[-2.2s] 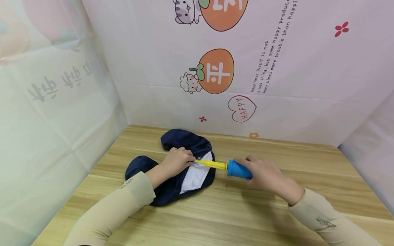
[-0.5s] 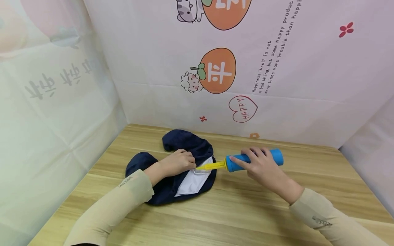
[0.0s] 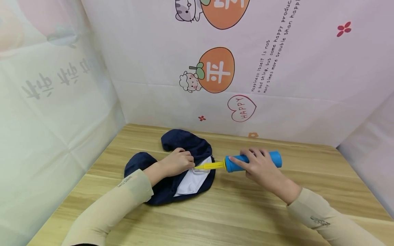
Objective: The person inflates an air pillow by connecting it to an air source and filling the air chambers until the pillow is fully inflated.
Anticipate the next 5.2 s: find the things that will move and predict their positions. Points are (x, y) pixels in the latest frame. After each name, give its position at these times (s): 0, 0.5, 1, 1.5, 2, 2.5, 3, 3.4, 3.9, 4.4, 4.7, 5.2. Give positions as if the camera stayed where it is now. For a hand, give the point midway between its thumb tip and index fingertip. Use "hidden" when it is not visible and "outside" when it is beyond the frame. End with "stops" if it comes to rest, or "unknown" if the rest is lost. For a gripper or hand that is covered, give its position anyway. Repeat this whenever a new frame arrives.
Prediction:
navy inflatable neck pillow: (175, 176) (174, 176) (173, 176) (172, 178) (172, 179) (171, 177) (172, 173) (168, 171) (168, 170) (167, 166) stops
blue hand pump with yellow nozzle: (240, 163) (239, 169) (239, 170) (238, 170) (238, 172) (236, 172) (234, 165) (232, 163) (231, 163) stops
left hand: (197, 169) (196, 168) (195, 168) (193, 167) (194, 168) (192, 167) (192, 164) (189, 161) (199, 158) (208, 158) (210, 163) (206, 154)
right hand: (241, 164) (241, 171) (242, 173) (238, 173) (239, 174) (237, 176) (238, 167) (236, 166) (235, 165) (234, 164) stops

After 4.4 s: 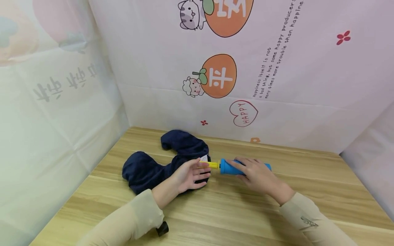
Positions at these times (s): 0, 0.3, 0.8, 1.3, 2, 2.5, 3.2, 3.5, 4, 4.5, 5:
blue hand pump with yellow nozzle: (232, 167) (230, 166) (230, 166) (226, 167) (244, 170) (244, 170) (229, 166) (242, 168) (248, 171) (225, 166) (241, 169)
left hand: (210, 161) (212, 167) (208, 157) (199, 149) (196, 152) stops
right hand: (235, 168) (234, 167) (233, 167) (231, 167) (251, 171) (250, 172) (233, 168) (250, 170) (257, 175) (229, 170) (246, 173)

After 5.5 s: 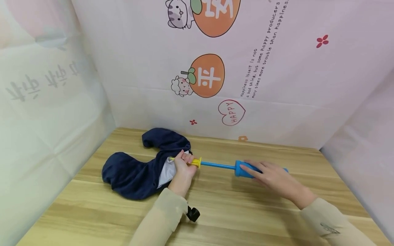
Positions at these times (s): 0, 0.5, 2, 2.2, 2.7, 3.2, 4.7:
blue hand pump with yellow nozzle: (243, 169) (218, 167) (215, 166) (213, 166) (232, 169) (232, 169) (236, 170)
right hand: (250, 172) (223, 171) (219, 170) (216, 170) (239, 172) (238, 171) (244, 174)

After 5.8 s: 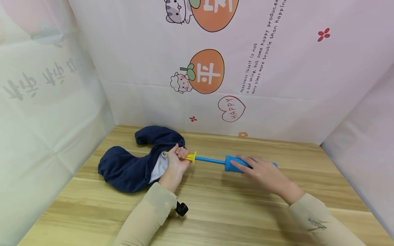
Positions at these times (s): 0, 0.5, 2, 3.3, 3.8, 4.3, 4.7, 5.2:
blue hand pump with yellow nozzle: (233, 164) (227, 165) (233, 164) (237, 159) (225, 158) (209, 160) (226, 158) (235, 157)
right hand: (240, 168) (233, 168) (240, 166) (246, 164) (228, 162) (212, 164) (231, 162) (241, 162)

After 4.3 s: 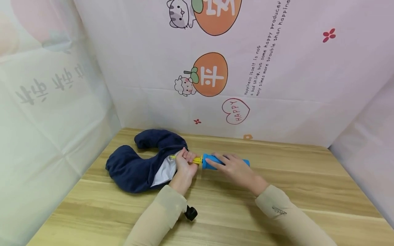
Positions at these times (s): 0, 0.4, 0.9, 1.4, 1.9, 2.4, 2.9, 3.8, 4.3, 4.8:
blue hand pump with yellow nozzle: (213, 162) (229, 160) (239, 160) (216, 162) (215, 167) (233, 168) (220, 166) (233, 169) (237, 171) (216, 169)
right hand: (215, 166) (234, 164) (245, 164) (218, 166) (218, 170) (243, 171) (225, 170) (242, 173) (246, 173) (221, 173)

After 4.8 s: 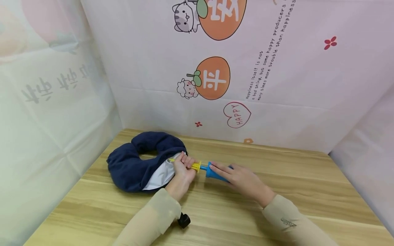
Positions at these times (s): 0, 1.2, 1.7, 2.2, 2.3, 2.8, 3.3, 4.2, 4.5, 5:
blue hand pump with yellow nozzle: (217, 172) (232, 172) (209, 168) (217, 169) (221, 170) (239, 175) (222, 171) (219, 168) (231, 171) (220, 170)
left hand: (187, 157) (183, 153) (185, 153) (183, 151) stops
right hand: (221, 175) (241, 176) (214, 172) (223, 173) (228, 174) (249, 178) (229, 174) (226, 172) (240, 175) (227, 173)

